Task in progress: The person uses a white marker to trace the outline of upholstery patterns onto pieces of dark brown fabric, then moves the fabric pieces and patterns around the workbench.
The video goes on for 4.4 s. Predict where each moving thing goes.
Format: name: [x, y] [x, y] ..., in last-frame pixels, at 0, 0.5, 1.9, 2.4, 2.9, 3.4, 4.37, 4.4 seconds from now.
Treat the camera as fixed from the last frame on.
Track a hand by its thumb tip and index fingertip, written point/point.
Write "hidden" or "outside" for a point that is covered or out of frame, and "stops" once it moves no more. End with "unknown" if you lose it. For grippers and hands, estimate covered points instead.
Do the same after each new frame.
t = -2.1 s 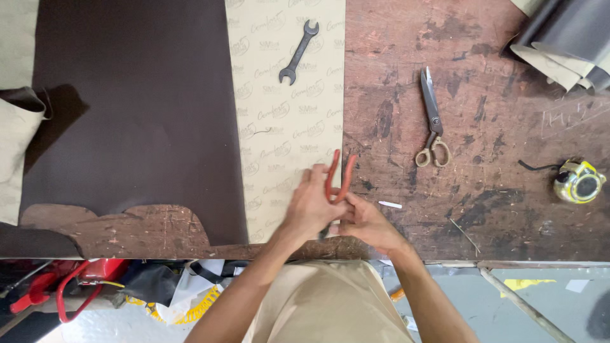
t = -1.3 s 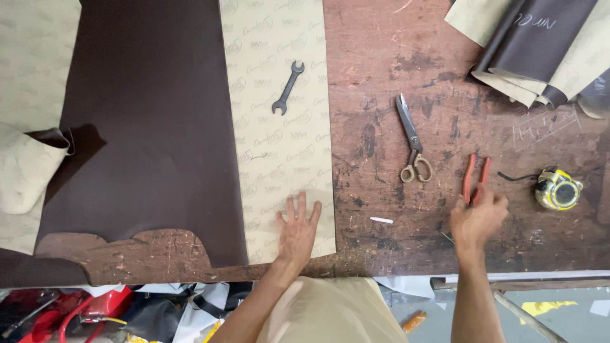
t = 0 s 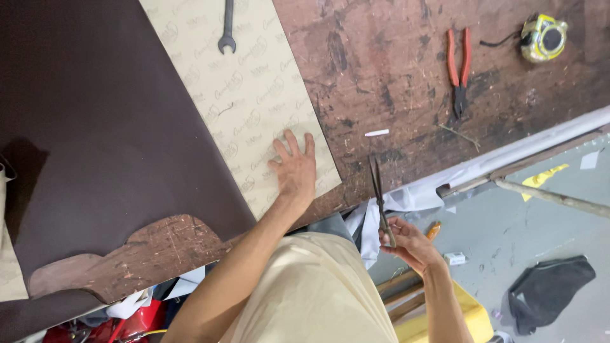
large scissors with brass handles: [380, 202] [358, 214] [356, 209] [354, 205] [353, 203] [354, 203] [349, 187] [349, 187]
left hand: [301, 170]/[305, 132] [315, 183]/[306, 137] stops
right hand: [386, 237]/[385, 227] [367, 248]/[367, 240] [360, 237]/[362, 229] [357, 232]/[359, 224] [353, 229]/[355, 221] [355, 227]/[358, 220] [352, 211]/[354, 206] [351, 211]/[354, 205]

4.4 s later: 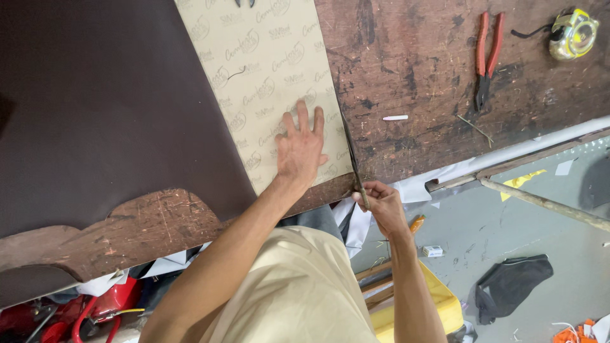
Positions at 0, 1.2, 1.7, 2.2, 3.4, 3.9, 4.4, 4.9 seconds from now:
large scissors with brass handles: [356, 170] [355, 160] [354, 154] [351, 147] [381, 111] [389, 78] [408, 1] outside
dark open-ended wrench: [244, 3] [244, 3] [244, 3] [244, 3] [244, 3] [244, 3] [244, 3] outside
left hand: [326, 163]/[315, 108] [320, 155]/[311, 103] [320, 156]/[311, 103] [318, 154]/[309, 101] [318, 140]/[305, 93] [309, 114]/[305, 89] [259, 33]/[243, 16] outside
right hand: [356, 195]/[357, 189] [354, 184]/[357, 180] [353, 179]/[356, 174] [349, 171]/[352, 167] [370, 145]/[372, 137] [382, 111]/[386, 108] [397, 45]/[403, 30] [361, 7]/outside

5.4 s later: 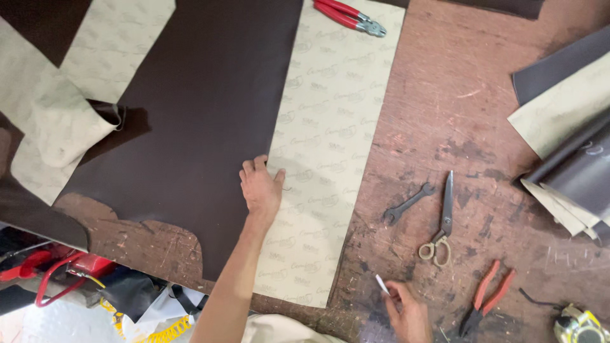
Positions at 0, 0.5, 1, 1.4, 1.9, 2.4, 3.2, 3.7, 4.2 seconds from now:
white marker stick: [383, 285] [299, 211] [283, 208] [278, 205] [281, 207] [284, 209] hidden hidden [285, 215]
labeled rectangular pattern piece, brown with beige backing: [324, 148] [324, 148] [324, 148] [324, 148] [324, 148] [324, 148] [324, 148] [301, 144] [302, 142]
left hand: [283, 174]/[266, 158] [274, 171]/[260, 163] [283, 137]/[268, 124] [282, 128]/[274, 123] [332, 169]/[321, 149] [357, 181]/[347, 168] [346, 178]/[355, 166] [341, 179]/[348, 153] [332, 199]/[347, 152]
right hand: [385, 294]/[387, 283] [298, 215]/[301, 207] [291, 216]/[292, 202] [286, 212]/[287, 200] [280, 217]/[284, 203] [282, 222]/[283, 211] [282, 224]/[287, 214] [279, 230]/[287, 223] [281, 227]/[287, 212]

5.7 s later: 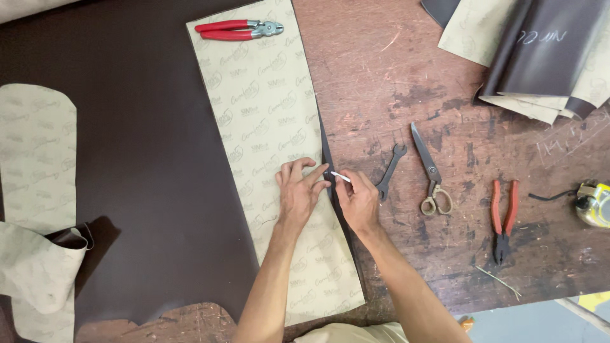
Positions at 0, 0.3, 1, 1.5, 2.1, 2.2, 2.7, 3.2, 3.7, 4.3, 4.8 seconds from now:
white marker stick: [341, 177] [339, 175] [338, 175] [338, 175] [336, 178] [335, 175] [371, 177] [356, 225] [360, 228] [375, 245] [364, 265]
red-handled pliers with silver jaws: [240, 30] [240, 30] [240, 30] [240, 30] [240, 30] [240, 30] [240, 30] [234, 5] [360, 53] stops
labeled rectangular pattern piece, brown with beige backing: [274, 157] [272, 158] [274, 158] [273, 163] [277, 164] [277, 163] [278, 156] [276, 144] [276, 144] [277, 160] [276, 154]
long dark brown fabric strip: [328, 157] [328, 157] [328, 157] [328, 157] [328, 157] [328, 157] [328, 157] hidden hidden hidden [331, 227]
left hand: [329, 185]/[326, 166] [329, 186]/[325, 166] [332, 187]/[327, 166] [331, 190]/[327, 169] [330, 191]/[328, 168] [333, 190]/[329, 168] [337, 187]/[331, 166] [243, 26]/outside [349, 111]/[352, 89] [341, 257]/[331, 248] [283, 238]/[288, 233]
right hand: [339, 178]/[342, 171] [336, 178]/[338, 170] [345, 173]/[347, 170] [340, 179]/[339, 171] [334, 179]/[334, 172] [339, 183]/[338, 176] [371, 184]/[368, 176] [337, 222]/[353, 211] [341, 228]/[358, 218] [361, 241]/[366, 237] [346, 259]/[355, 258]

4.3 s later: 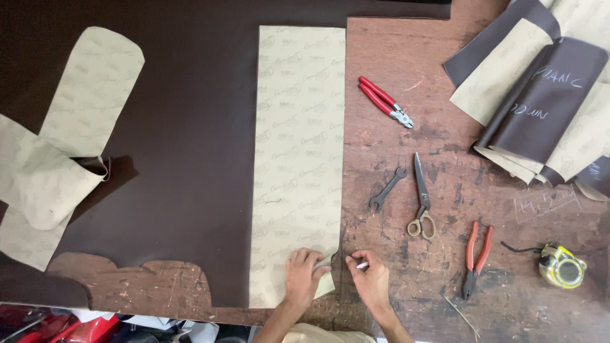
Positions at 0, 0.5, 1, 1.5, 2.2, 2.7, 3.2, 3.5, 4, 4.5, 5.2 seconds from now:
white marker stick: [362, 265] [348, 282] [445, 274] [430, 279] hidden hidden [552, 219] [341, 220] [328, 220] stops
labeled rectangular pattern piece, brown with beige backing: [298, 164] [299, 158] [235, 151] [210, 149] [181, 153] stops
long dark brown fabric strip: hidden [326, 240] [355, 177] [372, 154] [388, 221] [417, 248] [364, 219] [336, 213] stops
left hand: [329, 269]/[321, 259] [281, 236]/[286, 234] [138, 208]/[143, 211] [145, 226]/[119, 222] [293, 161]/[293, 143] [305, 157]/[304, 147] [229, 215]/[213, 211] [194, 226]/[178, 222] [317, 254]/[315, 205] stops
right hand: [350, 258]/[356, 256] [332, 272]/[341, 274] [425, 264]/[425, 266] [410, 262]/[423, 280] [491, 308]/[501, 304] [539, 286]/[552, 289] [531, 209]/[554, 210] [336, 224]/[338, 217] [331, 224]/[327, 220] [334, 224]/[333, 217] [334, 223]/[333, 219]

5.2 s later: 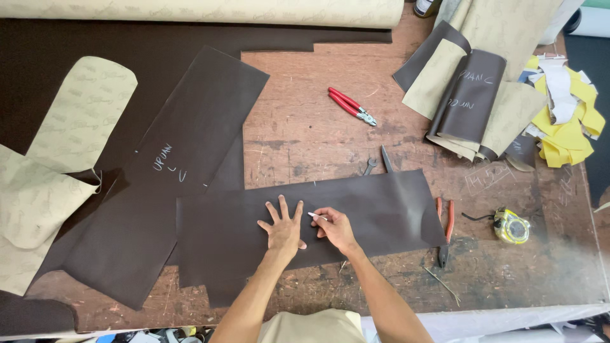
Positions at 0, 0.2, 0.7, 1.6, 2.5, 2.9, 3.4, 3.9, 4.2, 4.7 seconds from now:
white marker stick: [314, 215] [314, 215] [320, 211] [309, 204] [318, 195] [319, 201] [319, 194] [327, 195] stops
left hand: [304, 249]/[300, 201] [304, 249]/[300, 201] [304, 244]/[298, 195] [301, 228]/[295, 194] [299, 226]/[294, 192] [296, 228]/[292, 192] [295, 226]/[292, 191] [297, 228]/[292, 193] [295, 228]/[295, 192] [320, 223]/[320, 189]
right hand: [316, 217]/[314, 215] [317, 217]/[315, 214] [319, 212]/[317, 208] [312, 206]/[311, 204] [318, 194]/[319, 193] [318, 197]/[319, 196] [321, 193]/[322, 191] [327, 192]/[326, 188] stops

